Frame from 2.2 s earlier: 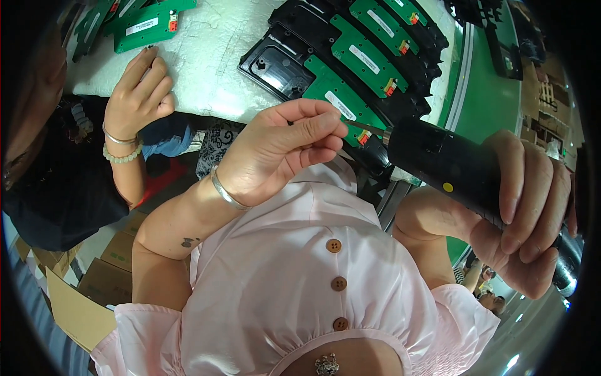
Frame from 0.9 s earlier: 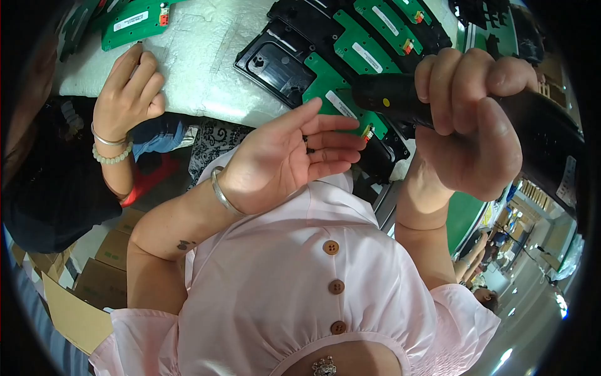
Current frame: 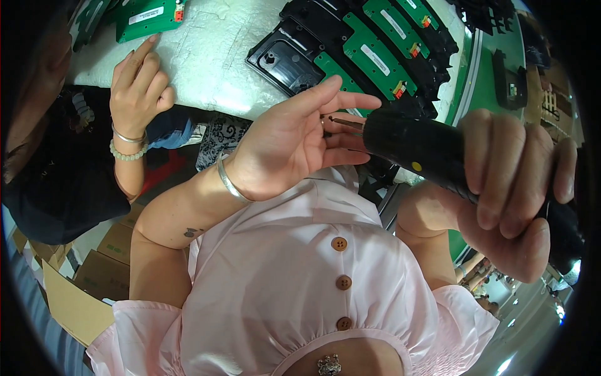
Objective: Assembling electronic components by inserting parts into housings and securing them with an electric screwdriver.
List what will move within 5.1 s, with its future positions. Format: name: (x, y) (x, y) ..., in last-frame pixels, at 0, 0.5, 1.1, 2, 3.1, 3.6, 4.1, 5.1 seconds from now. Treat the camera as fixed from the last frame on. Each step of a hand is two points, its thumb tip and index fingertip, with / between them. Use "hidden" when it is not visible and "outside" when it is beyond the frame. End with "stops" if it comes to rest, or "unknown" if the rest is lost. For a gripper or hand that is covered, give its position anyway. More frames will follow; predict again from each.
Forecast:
black electric screwdriver: (460, 164) (472, 173) (468, 175) (450, 80) (438, 136) (468, 153) (452, 105) (512, 12)
left hand: (330, 69)/(377, 107) (336, 111)/(350, 111) (339, 107)/(348, 110) (322, 104)/(350, 115) (325, 70)/(374, 94) (332, 84)/(352, 102) (354, 83)/(369, 103) (354, 93)/(373, 98)
right hand: (525, 249)/(557, 188) (539, 261)/(562, 220) (548, 275)/(562, 233) (482, 86)/(481, 38) (505, 178)/(529, 127) (536, 224)/(556, 182) (516, 152)/(535, 103) unknown

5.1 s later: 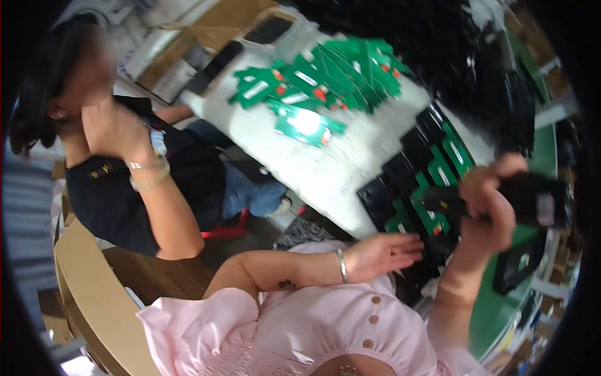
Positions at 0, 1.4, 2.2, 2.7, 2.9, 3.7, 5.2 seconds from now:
black electric screwdriver: (493, 200) (489, 206) (485, 199) (472, 214) stops
black housing with fitted board: (394, 221) (394, 221) (420, 207) (397, 213) (392, 212) (388, 219) (414, 218)
black housing with fitted board: (421, 193) (421, 193) (421, 193) (421, 193) (421, 193) (420, 203) (386, 201)
black housing with fitted board: (436, 171) (436, 171) (436, 171) (431, 167) (431, 160) (444, 134) (464, 166)
black housing with fitted board: (454, 150) (454, 150) (454, 150) (454, 150) (454, 150) (436, 142) hidden
left hand: (403, 231)/(415, 234) (430, 245)/(459, 211) (420, 215)/(443, 192) (401, 228)/(437, 216) (405, 233)/(443, 219) (407, 234)/(448, 226) (409, 253)/(434, 241)
right hand: (496, 190)/(498, 160) (478, 218)/(497, 208) (475, 213)/(491, 204) (439, 197)/(449, 175) (442, 187)/(446, 171) (447, 159)/(464, 129) (467, 206)/(481, 163)

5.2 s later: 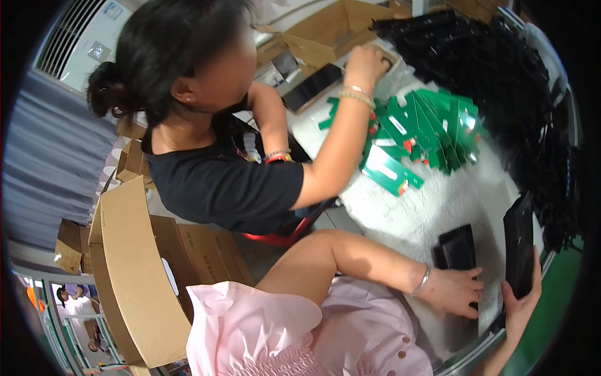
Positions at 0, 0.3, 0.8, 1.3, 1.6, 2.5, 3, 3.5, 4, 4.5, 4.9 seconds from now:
black housing with fitted board: (460, 282) (440, 284) (431, 265) (437, 246) (426, 275) outside hidden hidden hidden hidden hidden
black housing with fitted board: (441, 261) (466, 251) hidden hidden hidden hidden hidden hidden hidden hidden hidden
black housing with fitted board: (519, 246) (528, 242) (516, 268) hidden hidden hidden hidden hidden hidden hidden hidden
black housing with blue buttons: hidden hidden hidden hidden hidden hidden hidden (524, 56) (543, 70) (536, 57) (557, 98)
black housing with blue buttons: hidden hidden hidden hidden hidden (477, 10) (481, 17) (480, 14) (484, 9) (487, 2) outside
left hand: (443, 318)/(468, 313) (447, 307)/(467, 312) (431, 300)/(472, 304) (435, 262)/(476, 239) (429, 252)/(464, 249) (491, 3)/outside (489, 18)/(469, 12) (487, 19)/(475, 17) (478, 6)/(476, 11) (480, 1)/(478, 7) outside/(473, 2)
right hand: (509, 288)/(535, 247) (515, 280)/(540, 250) (499, 303)/(530, 274) (450, 297)/(491, 268) (443, 306)/(459, 280) unknown

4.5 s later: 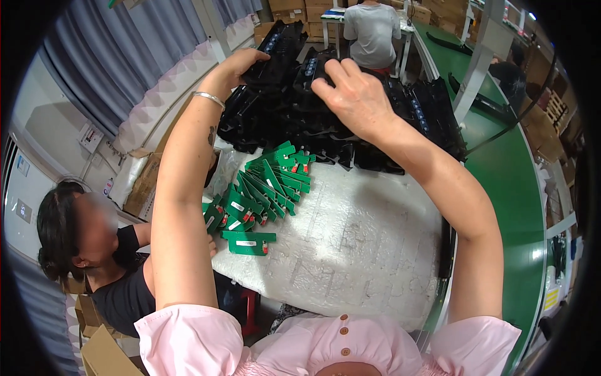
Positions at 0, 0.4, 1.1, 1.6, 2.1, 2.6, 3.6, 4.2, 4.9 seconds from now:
black housing with blue buttons: (319, 70) (336, 96) (353, 294) (372, 313) stops
black housing with blue buttons: hidden hidden (337, 245) (340, 227) (364, 268) (369, 278) (369, 278) (369, 278) (376, 276)
black housing with blue buttons: hidden hidden (368, 229) (352, 204) (384, 233) (384, 243) stops
black housing with blue buttons: (274, 52) (268, 54) (338, 202) (322, 184) (365, 211) (395, 205) (388, 210) stops
left hand: (268, 56)/(270, 62) (260, 58)/(262, 63) (327, 198)/(327, 184) (303, 186)/(307, 177) (345, 207)/(348, 199) (380, 190)/(378, 182) (348, 223)/(359, 196) (363, 203)/(363, 183) (350, 274)/(350, 250)
right hand: (332, 93)/(332, 90) (342, 157)/(350, 154) (285, 290)/(292, 283) (294, 270)/(298, 259) (362, 277)/(370, 251) (445, 207)/(449, 192) (405, 233)/(401, 223) (435, 208)/(430, 197) (449, 269)/(446, 248)

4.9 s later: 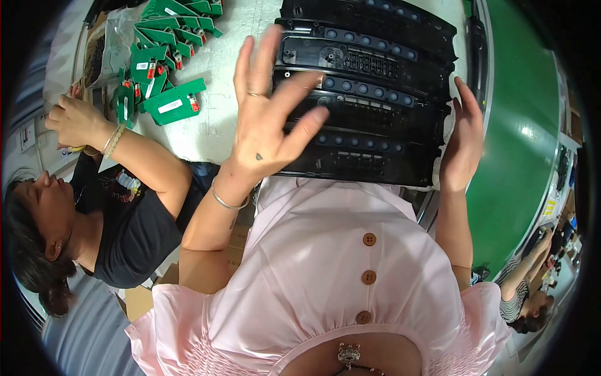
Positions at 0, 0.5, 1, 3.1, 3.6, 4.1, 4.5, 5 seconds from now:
green circuit board: hidden hidden hidden (103, 124) (102, 101) (102, 83) (52, 76) (116, 10)
green circuit board: hidden hidden hidden (178, 141) (190, 158) (178, 145) (159, 120) (201, 95)
left hand: (316, 110)/(309, 73) (311, 117)/(305, 75) (294, 128)/(295, 78) (147, 147)/(162, 110) (169, 156)/(187, 122) (148, 142)/(165, 109) (122, 126)/(139, 90) (126, 94)/(174, 48)
right hand: (465, 120)/(460, 86) (423, 140)/(427, 110) (457, 117)/(471, 87) (156, 141)/(149, 108) (133, 95)/(127, 89) (121, 85)/(113, 63) (63, 88)/(66, 61) (185, 17)/outside

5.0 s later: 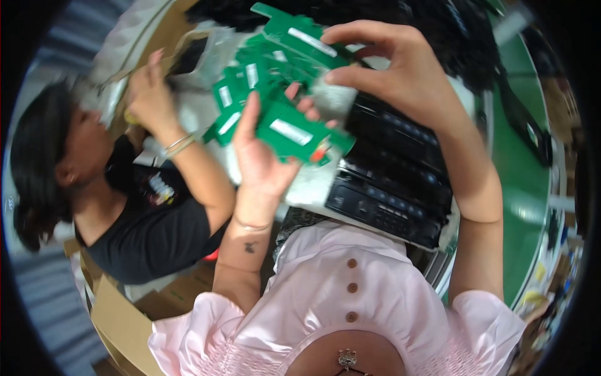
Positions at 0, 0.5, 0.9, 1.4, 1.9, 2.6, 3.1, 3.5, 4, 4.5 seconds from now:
green circuit board: (305, 39) (415, 104) stops
green circuit board: (293, 132) (330, 133) (335, 127) (335, 132) (379, 133) (403, 136) stops
green circuit board: hidden hidden hidden hidden (370, 129) (336, 119) (339, 120) (341, 121) (369, 137) (406, 175)
green circuit board: hidden hidden hidden hidden hidden (332, 134) (338, 135) (343, 136) (350, 137) (322, 150)
left hand: (246, 98)/(295, 88) (328, 94)/(352, 90) (328, 86)/(357, 90) (324, 88)/(355, 89) (368, 98)/(379, 92) (331, 102)/(345, 96) unknown
right hand: (338, 76)/(337, 47) (432, 126)/(430, 107) (434, 127)/(435, 108) (437, 127)/(437, 111) (395, 158)/(407, 133) (420, 158)/(420, 137) (432, 162)/(432, 145) (423, 158)/(428, 141) (383, 174)/(392, 148) (428, 203)/(431, 181)

